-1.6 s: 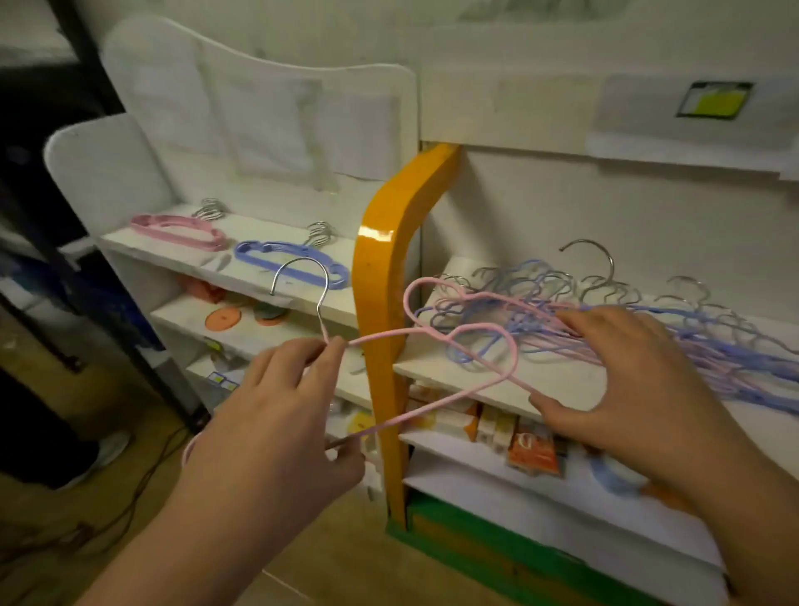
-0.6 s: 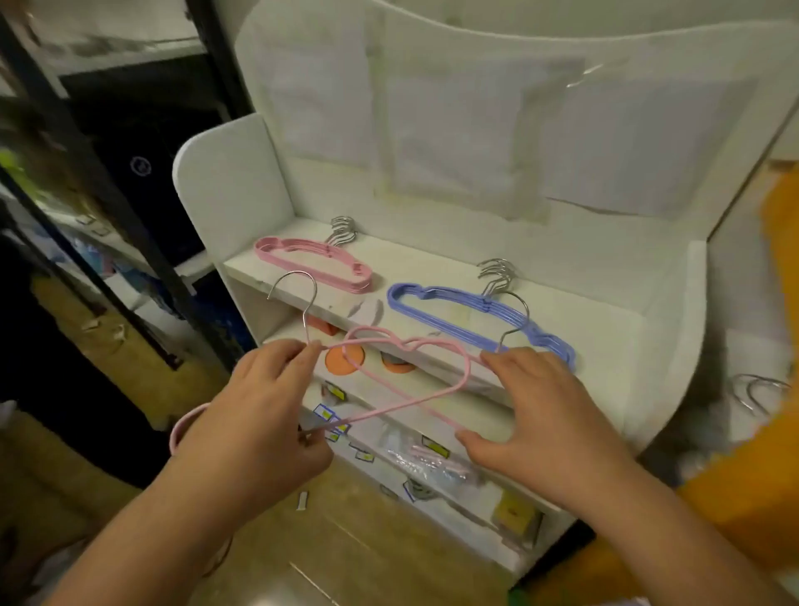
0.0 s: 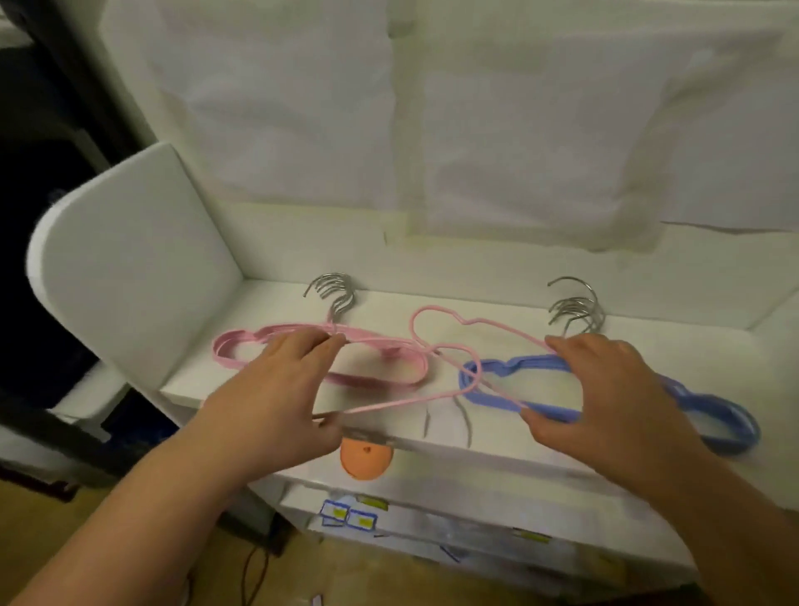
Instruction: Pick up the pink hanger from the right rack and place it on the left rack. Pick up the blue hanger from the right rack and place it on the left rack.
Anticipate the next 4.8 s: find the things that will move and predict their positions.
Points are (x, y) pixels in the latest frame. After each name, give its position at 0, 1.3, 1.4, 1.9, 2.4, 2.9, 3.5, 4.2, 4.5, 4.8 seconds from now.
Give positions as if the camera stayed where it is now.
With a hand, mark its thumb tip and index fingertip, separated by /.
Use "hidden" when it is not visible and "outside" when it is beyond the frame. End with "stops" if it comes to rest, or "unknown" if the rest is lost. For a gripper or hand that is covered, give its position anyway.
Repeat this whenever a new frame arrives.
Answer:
pink hanger: (343, 379) (298, 351) (299, 352) hidden hidden hidden hidden hidden hidden hidden
pink hanger: (547, 377) (385, 335) (339, 333) (269, 344) (277, 348) (305, 363) hidden hidden hidden hidden
left hand: (347, 422)/(354, 326) (252, 360)/(267, 325) (231, 366)/(244, 344) (200, 389)/(208, 361) (218, 371)/(232, 345) (424, 393)/(431, 355) outside outside outside outside
right hand: (521, 414)/(544, 340) (391, 379)/(426, 305) (353, 374)/(383, 300) (291, 369)/(310, 319) (309, 369)/(327, 312) (610, 457)/(635, 390) unknown

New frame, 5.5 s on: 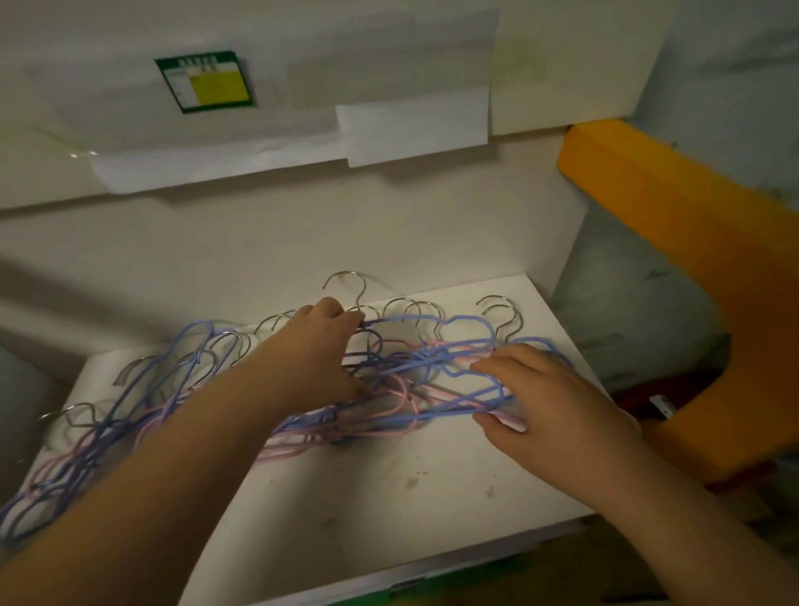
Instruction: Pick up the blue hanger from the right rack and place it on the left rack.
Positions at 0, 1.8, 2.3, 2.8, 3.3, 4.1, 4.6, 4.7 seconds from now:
blue hanger: (365, 352) outside outside outside (73, 538) hidden hidden hidden
blue hanger: (150, 394) hidden (117, 407) (147, 367) (345, 444) outside outside outside
left hand: (380, 389)/(367, 323) (17, 548)/outside outside outside outside/(85, 466) outside unknown

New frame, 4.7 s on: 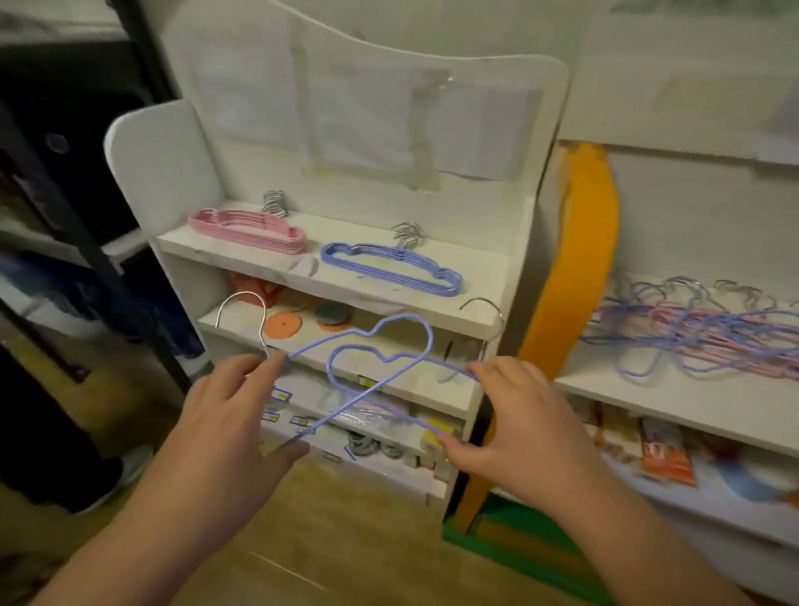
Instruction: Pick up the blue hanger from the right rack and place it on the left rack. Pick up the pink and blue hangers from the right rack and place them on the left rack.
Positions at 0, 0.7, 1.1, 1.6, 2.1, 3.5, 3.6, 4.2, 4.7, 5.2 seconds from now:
blue hanger: (295, 395) (290, 251) (341, 240) (388, 257) (388, 257) hidden hidden hidden hidden hidden
blue hanger: (464, 402) (431, 276) (431, 241) (432, 243) (435, 236) (387, 258) (385, 256) (393, 259) (393, 259) hidden
left hand: (305, 457)/(278, 358) (301, 272)/(286, 220) (339, 262)/(352, 228) (378, 272)/(405, 250) (385, 274)/(406, 245) (314, 222)/(324, 208) (317, 223)/(327, 209) (379, 248)/(401, 225) (526, 421)/(563, 373) (742, 439)/(772, 389)
right hand: (438, 438)/(459, 360) (401, 278)/(430, 258) (401, 243)/(437, 224) (401, 241)/(440, 223) (406, 233)/(443, 219) (369, 258)/(393, 232) (370, 252)/(397, 230) (450, 282)/(487, 262) (650, 543)/(709, 506) outside

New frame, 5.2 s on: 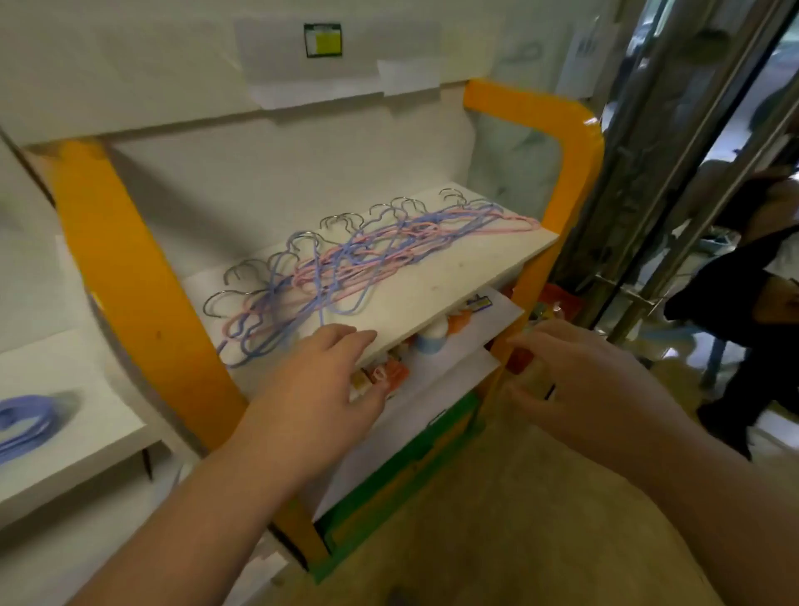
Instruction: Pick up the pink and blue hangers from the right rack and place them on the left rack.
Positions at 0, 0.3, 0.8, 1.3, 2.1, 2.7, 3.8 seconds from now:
blue hanger: hidden hidden (382, 218) (410, 196) (343, 215) (334, 224) (466, 250)
pink hanger: hidden hidden hidden hidden (380, 246) (389, 230) (521, 232)
left hand: (392, 376)/(382, 316) (432, 300)/(423, 255) (401, 255)/(362, 238) (417, 239)/(384, 212) (348, 262)/(307, 226) (345, 274)/(310, 233) (443, 305)/(410, 243)
right hand: (503, 381)/(497, 334) (492, 284)/(488, 252) (458, 233)/(447, 215) (462, 224)/(450, 212) (384, 263)/(350, 235) (392, 246)/(370, 218) (522, 256)/(497, 207)

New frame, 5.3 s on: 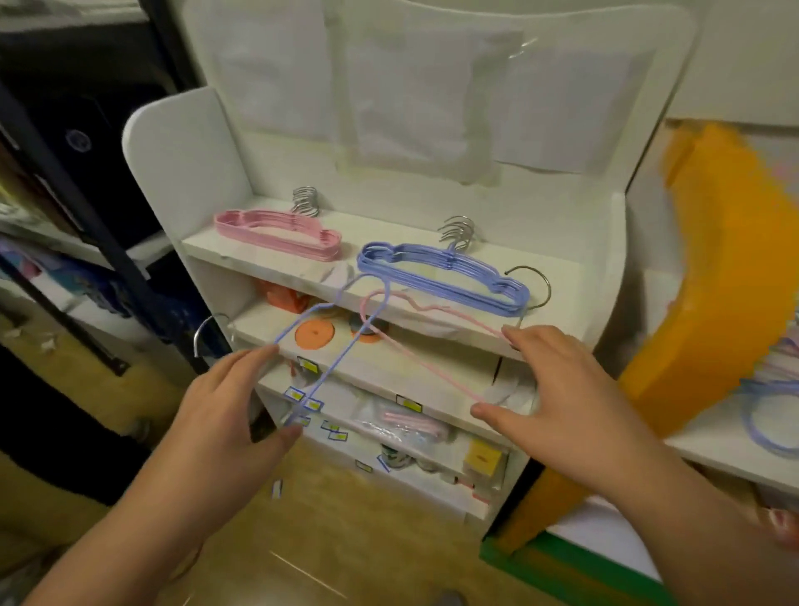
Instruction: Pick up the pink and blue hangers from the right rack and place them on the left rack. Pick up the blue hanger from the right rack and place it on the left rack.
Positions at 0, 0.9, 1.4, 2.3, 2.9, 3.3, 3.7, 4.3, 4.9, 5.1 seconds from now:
blue hanger: (285, 381) (411, 265) (449, 283) (452, 286) (452, 286) (452, 286) hidden hidden hidden hidden
pink hanger: (497, 369) (483, 253) (500, 262) (368, 220) (279, 231) (278, 228) (289, 233) (289, 233) hidden hidden
left hand: (300, 425)/(278, 338) (390, 267)/(421, 233) (427, 282)/(464, 252) (259, 220)/(269, 207) (202, 218)/(210, 202) (211, 212)/(222, 195) (280, 212)/(295, 198) (389, 328)/(421, 291) outside outside
right hand: (470, 405)/(495, 316) (444, 256)/(490, 222) (458, 265)/(511, 228) (339, 226)/(362, 196) (256, 235)/(274, 205) (260, 228)/(285, 200) (342, 232)/(367, 211) (502, 429)/(562, 391) outside outside

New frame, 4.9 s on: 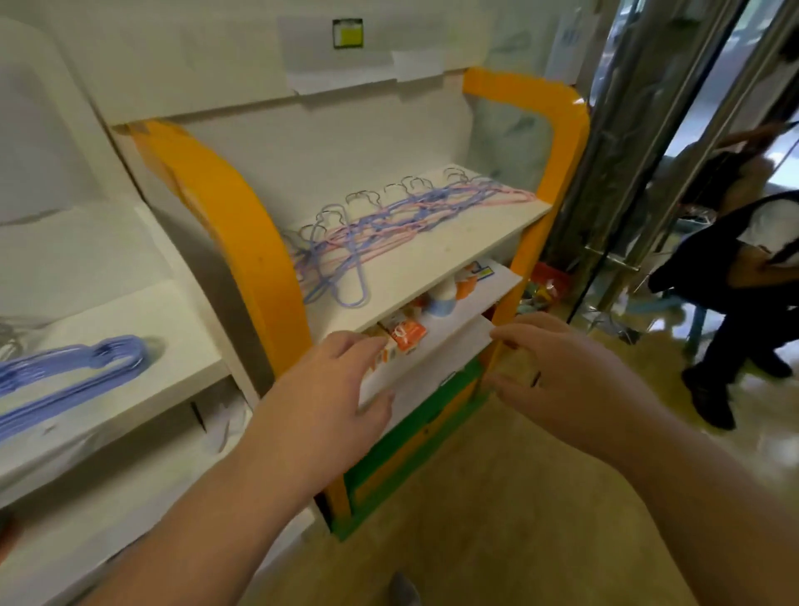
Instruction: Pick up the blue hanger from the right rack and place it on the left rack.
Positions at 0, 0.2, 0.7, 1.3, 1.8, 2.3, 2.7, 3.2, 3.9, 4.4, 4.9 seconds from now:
blue hanger: hidden hidden (337, 234) (336, 246) (353, 224) (375, 211) (374, 214) (403, 245) outside outside outside
blue hanger: hidden hidden hidden (432, 190) (426, 194) (428, 197) (436, 187) (450, 205) (409, 380) (114, 468) outside
left hand: (400, 384)/(395, 324) (432, 310)/(427, 265) (414, 253)/(394, 223) (365, 247)/(322, 238) (376, 237)/(338, 209) (393, 230)/(363, 194) (393, 235)/(366, 193) (425, 264)/(381, 205) outside outside outside
right hand: (479, 377)/(479, 328) (494, 303)/(491, 271) (447, 228)/(440, 209) (430, 200)/(417, 191) (431, 208)/(407, 193) (432, 214)/(417, 199) (444, 202)/(425, 184) (465, 222)/(432, 198) (444, 418)/(362, 365) (121, 526)/(60, 462) outside

